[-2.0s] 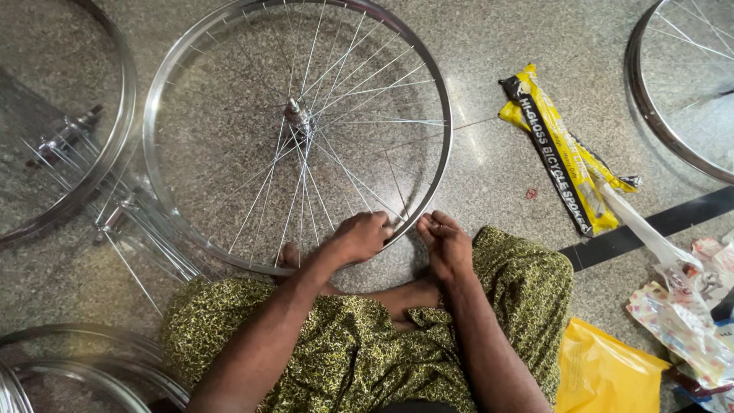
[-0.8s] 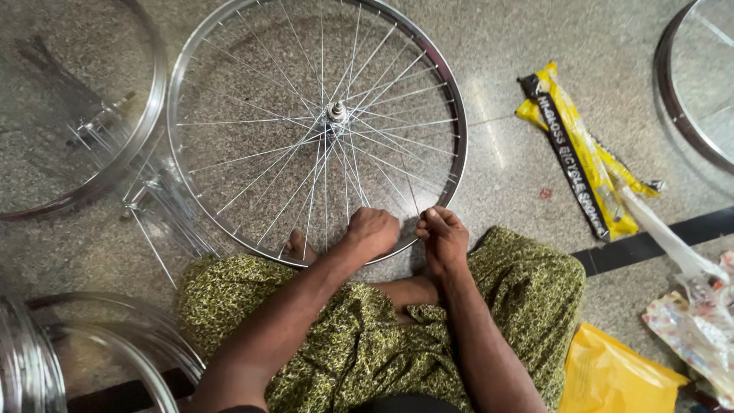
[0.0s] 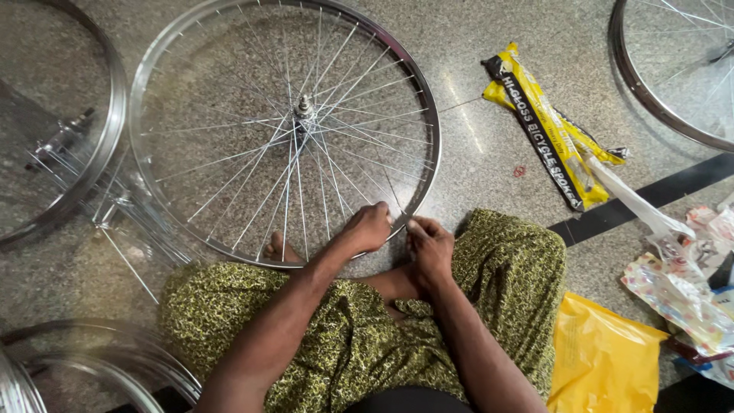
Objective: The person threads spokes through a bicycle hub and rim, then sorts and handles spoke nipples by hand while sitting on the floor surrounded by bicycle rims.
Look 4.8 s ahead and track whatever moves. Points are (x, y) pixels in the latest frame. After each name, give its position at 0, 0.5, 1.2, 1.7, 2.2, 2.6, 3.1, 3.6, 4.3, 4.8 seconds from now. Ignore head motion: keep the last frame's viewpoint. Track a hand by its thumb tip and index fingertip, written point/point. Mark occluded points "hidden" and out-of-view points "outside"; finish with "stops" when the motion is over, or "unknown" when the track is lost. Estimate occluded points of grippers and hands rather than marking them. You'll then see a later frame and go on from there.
left hand: (385, 222)/(384, 219) (389, 217)/(384, 225) (387, 216)/(384, 225) (384, 216)/(379, 225) (388, 216)/(385, 221) (385, 214)/(379, 228) (385, 217)/(381, 223) (379, 229)/(377, 230) (314, 155)/(322, 152) (320, 165)/(330, 167)
right hand: (412, 225)/(409, 222) (399, 228)/(401, 230) (395, 226)/(401, 223) (393, 227)/(396, 225) (395, 226)/(397, 225) (438, 207)/(432, 199) (441, 201)/(436, 197) (436, 198)/(434, 195) (402, 210)/(404, 212) (409, 205)/(406, 207)

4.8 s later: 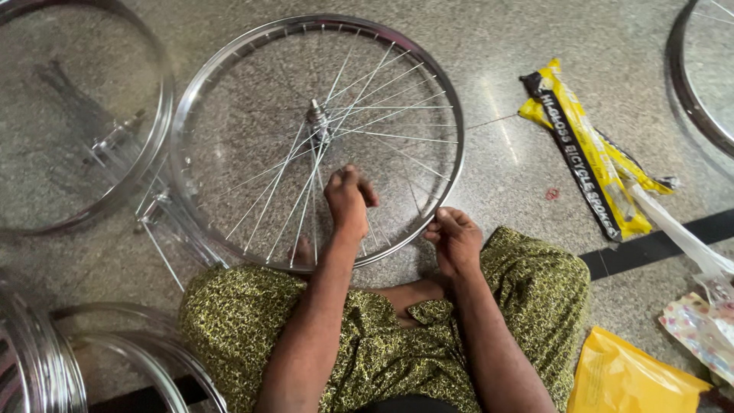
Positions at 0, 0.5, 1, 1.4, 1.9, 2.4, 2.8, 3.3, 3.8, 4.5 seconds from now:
left hand: (356, 168)/(365, 171) (363, 246)/(344, 223) (401, 225)/(396, 222) (411, 216)/(402, 216) (411, 216)/(401, 216) (410, 215)/(400, 215) (413, 214)/(402, 209) (402, 225)/(401, 226) (407, 221)/(403, 228) (407, 217)/(396, 229)
right hand: (442, 211)/(439, 213) (439, 208)/(438, 207) (436, 234)/(431, 228) (428, 236)/(428, 238) (426, 233)/(426, 240) (419, 231)/(422, 240) (419, 234)/(432, 233) (415, 230)/(421, 227) (412, 231)/(417, 228) (446, 211)/(441, 201)

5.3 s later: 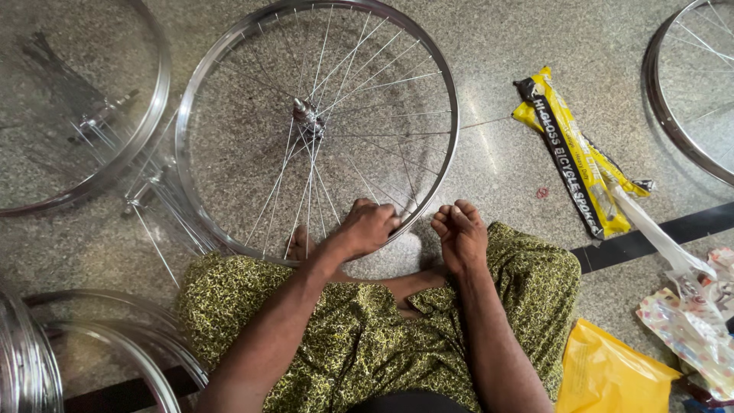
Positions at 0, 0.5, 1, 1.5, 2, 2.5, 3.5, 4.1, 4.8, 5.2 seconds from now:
left hand: (401, 222)/(392, 231) (410, 210)/(410, 203) (409, 219)/(407, 226) (411, 218)/(408, 222) (411, 215)/(409, 221) (409, 217)/(404, 226) (408, 219)/(408, 218) (413, 214)/(404, 226) (410, 210)/(408, 216) (414, 207)/(407, 221)
right hand: (457, 208)/(456, 200) (436, 220)/(432, 211) (423, 232)/(423, 229) (416, 232)/(417, 233) (418, 228)/(420, 227) stops

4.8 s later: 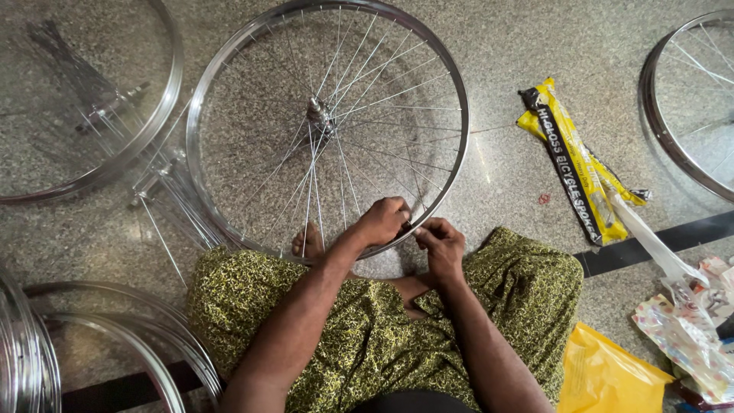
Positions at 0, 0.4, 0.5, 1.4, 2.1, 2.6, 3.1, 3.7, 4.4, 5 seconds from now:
left hand: (408, 216)/(406, 222) (412, 213)/(405, 226) (414, 210)/(406, 226) (413, 213)/(409, 223) (415, 212)/(409, 225) (416, 213)/(410, 225) (413, 218)/(410, 224) (416, 216)/(409, 228) (413, 224)/(408, 230) (406, 232)/(399, 241)
right hand: (418, 229)/(420, 230) (416, 230)/(416, 230) (414, 229)/(416, 227) (418, 229)/(418, 228) (418, 229)/(420, 226) (419, 230)/(420, 228) (418, 230)/(419, 226) (419, 229)/(420, 227) (485, 209)/(482, 203) (478, 195)/(477, 191)

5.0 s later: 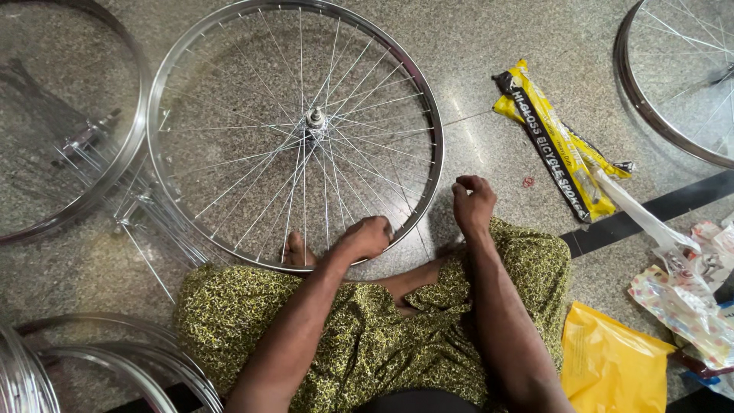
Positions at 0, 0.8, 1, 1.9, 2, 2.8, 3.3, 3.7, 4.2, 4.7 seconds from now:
spoked chrome bicycle wheel: (296, 134) (299, 134) (298, 134) (463, 65) (539, 36) (683, 93) hidden hidden hidden hidden
bare chrome bicycle rim: (46, 117) (46, 117) (46, 117) (46, 117) (46, 117) (46, 117) (46, 117) (46, 117) (46, 117) outside
left hand: (390, 231)/(385, 240) (392, 235)/(382, 248) (383, 238)/(380, 242) (242, 323)/(228, 321) (253, 308)/(240, 307) (282, 288)/(270, 292) (270, 333)/(265, 336) (260, 355)/(257, 361) (194, 281)/(210, 276) (131, 174)/(110, 171)
right hand: (458, 185)/(457, 181) (427, 190)/(430, 181) (395, 203)/(401, 181) (508, 176)/(518, 165) (567, 156)/(578, 146) (642, 205)/(670, 206) (343, 236)/(370, 200) (251, 186)/(295, 139) (291, 105)/(332, 57) (327, 60)/(364, 68)

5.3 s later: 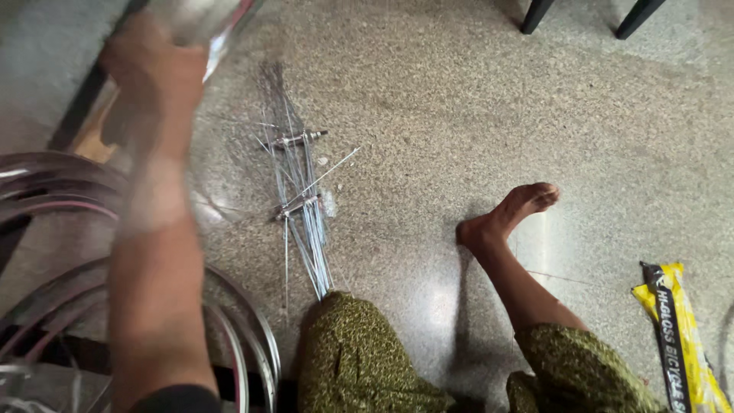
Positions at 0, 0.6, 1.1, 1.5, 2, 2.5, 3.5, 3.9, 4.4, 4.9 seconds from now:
bare chrome bicycle rim: (212, 29) (413, 86) (506, 141) (501, 110) (495, 110) (460, 132) (549, 156) (529, 171) (541, 143) (489, 169)
left hand: (194, 50)/(181, 39) (314, 126)/(285, 155) (412, 176)/(376, 180) (360, 135)/(357, 142) (366, 123)/(365, 126) (353, 184)/(331, 187) (396, 171)/(386, 170) (372, 153)/(366, 153) (382, 154)/(382, 152) (360, 168)/(334, 165)
right hand: (484, 207)/(549, 190) outside (602, 365)/(616, 356) (569, 246)/(577, 244) (577, 242)/(592, 238) (590, 236)/(578, 240) (604, 251)/(590, 258) (638, 252)/(627, 255) (619, 250)/(611, 256) (563, 261)/(577, 272)

